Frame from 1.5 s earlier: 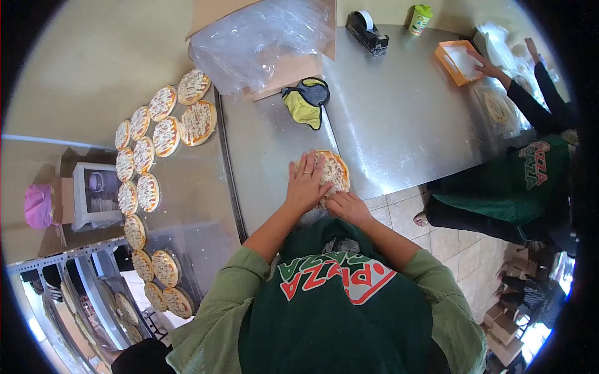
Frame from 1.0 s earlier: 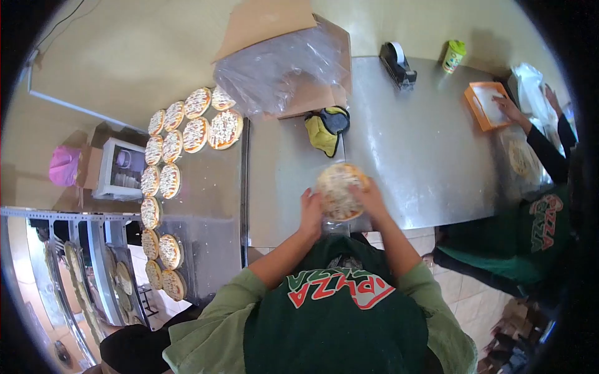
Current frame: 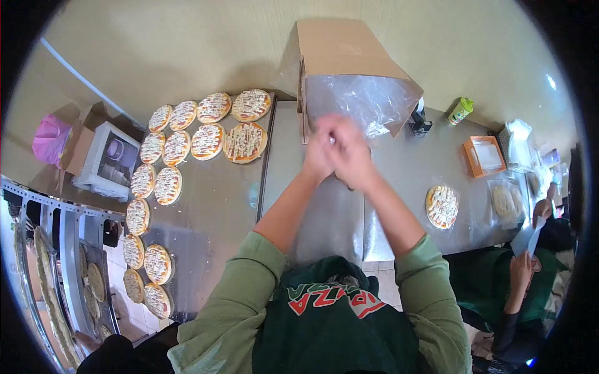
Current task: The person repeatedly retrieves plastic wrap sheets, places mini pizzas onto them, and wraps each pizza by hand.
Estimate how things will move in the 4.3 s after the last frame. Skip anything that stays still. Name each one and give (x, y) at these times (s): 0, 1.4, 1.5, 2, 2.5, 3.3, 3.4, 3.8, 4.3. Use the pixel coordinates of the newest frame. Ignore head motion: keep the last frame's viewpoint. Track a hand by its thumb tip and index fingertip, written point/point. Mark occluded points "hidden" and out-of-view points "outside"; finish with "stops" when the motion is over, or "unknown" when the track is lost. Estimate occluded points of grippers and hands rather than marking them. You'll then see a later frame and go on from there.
clear plastic wrap sheet: (332, 131) (251, 202) (251, 210) (306, 233) (349, 239) (369, 228) (370, 231) (348, 235) (350, 239)
left hand: (340, 135)/(337, 123) (205, 218)/(218, 213) (210, 219)/(220, 215) (300, 218)/(298, 218) (321, 210)/(329, 228) (350, 243)/(350, 214) (349, 244)/(348, 212) (323, 254)/(321, 222) (154, 288)/(165, 277)
right hand: (324, 147)/(323, 127) (320, 179)/(320, 151) (308, 190)/(300, 175) (312, 225)/(303, 214) (364, 231)/(361, 237) (407, 213)/(408, 210) (410, 213)/(412, 207) (379, 243)/(386, 216) (388, 227)/(388, 211)

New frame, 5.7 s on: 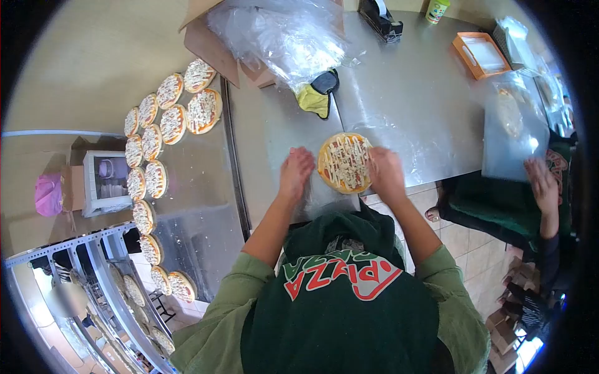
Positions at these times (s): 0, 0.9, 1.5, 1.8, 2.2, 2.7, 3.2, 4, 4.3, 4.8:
mini cheese pizza: (345, 163) (351, 166) (353, 162) (357, 163) (349, 164) (346, 164) (409, 136) (440, 128) stops
clear plastic wrap sheet: (342, 168) (354, 173) (388, 155) (374, 152) (349, 163) (346, 165) (410, 136) (440, 126) stops
clear plastic wrap sheet: hidden hidden hidden hidden hidden hidden hidden (274, 49) (255, 58) (192, 127)
left hand: (291, 149)/(302, 147) (350, 181)/(342, 152) (396, 154)/(400, 121) (378, 148)/(372, 122) (325, 253)/(341, 233) (307, 264)/(319, 254) (364, 240)/(358, 235) (289, 67)/(284, 58) (229, 51)/(244, 51) (146, 166)/(155, 161)
right hand: (371, 165)/(369, 152) (370, 190)/(369, 193) (413, 157)/(418, 156) (391, 160)/(396, 145) (351, 201)/(348, 191) (354, 149)/(363, 147) (426, 127)/(429, 122) (376, 110)/(376, 89) (268, 88)/(265, 71) (257, 44)/(262, 25)

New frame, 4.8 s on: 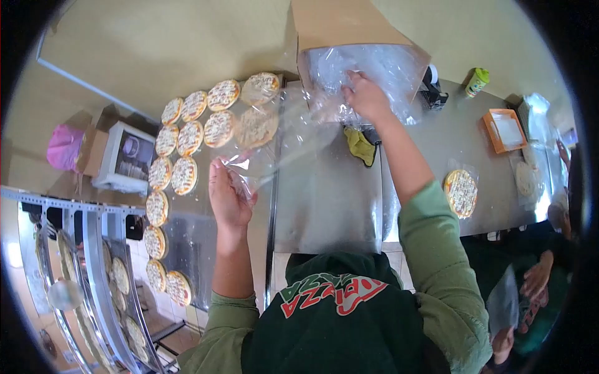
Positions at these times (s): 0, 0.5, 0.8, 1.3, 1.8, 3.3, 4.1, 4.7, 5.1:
mini cheese pizza: (178, 288) (178, 288) (178, 288) (178, 288) (178, 288) (176, 286) (315, 210) (373, 210) (373, 210)
clear plastic wrap sheet: (276, 142) (325, 211) (316, 207) (310, 217) (362, 219) (362, 224) (369, 218) (374, 216) (343, 220)
left hand: (216, 162)/(228, 161) (252, 186)/(239, 183) (317, 200)/(313, 196) (294, 190)/(303, 206) (300, 197)/(289, 191) (178, 320)/(185, 302) (266, 204)/(303, 193) (337, 198)/(330, 190) (322, 192)/(317, 191)
right hand: (342, 86)/(348, 70) (339, 177)/(324, 175) (331, 198)/(325, 180) (335, 200)/(332, 206) (418, 193)/(419, 192) (401, 214)/(396, 193) (410, 214)/(414, 198) (356, 241)/(357, 228) (321, 244)/(323, 237)

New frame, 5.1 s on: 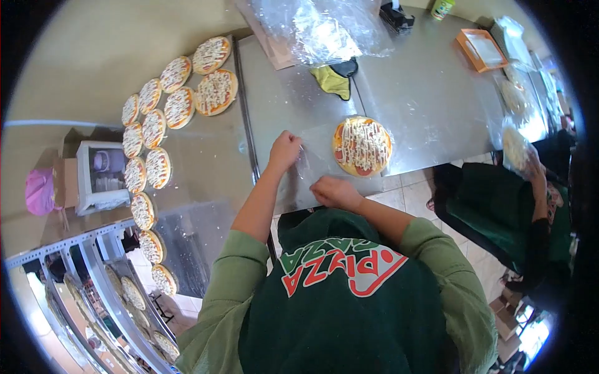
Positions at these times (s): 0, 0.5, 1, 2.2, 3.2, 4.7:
mini cheese pizza: (362, 146) (372, 145) (373, 145) (390, 132) (456, 103) (456, 103)
clear plastic wrap sheet: (332, 161) (384, 147) (400, 141) (390, 132) (456, 101) (456, 101)
clear plastic wrap sheet: hidden hidden hidden hidden (287, 35) (230, 162)
left hand: (301, 139)/(296, 139) (374, 158)/(366, 125) (413, 140)/(419, 105) (369, 130)/(350, 112) (268, 42)/(281, 41) (207, 175)/(224, 168)
right hand: (316, 195)/(315, 187) (413, 149)/(434, 139) (435, 144)/(438, 136) (400, 121)/(401, 121) (305, 29)/(307, 13) (262, 160)/(245, 154)

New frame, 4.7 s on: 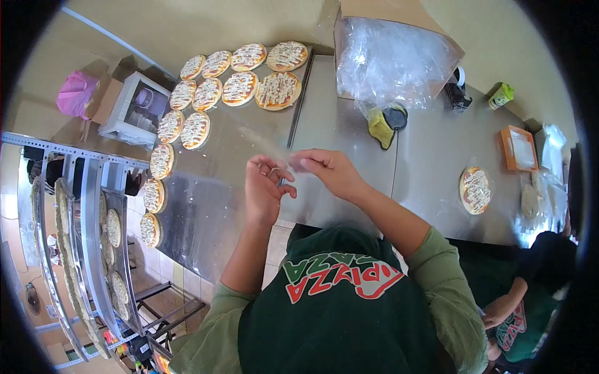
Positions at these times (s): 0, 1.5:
clear plastic wrap sheet: (276, 157) (374, 198)
left hand: (253, 159)/(269, 160) (323, 171)/(316, 167)
right hand: (302, 168)/(290, 157) (430, 187)/(431, 188)

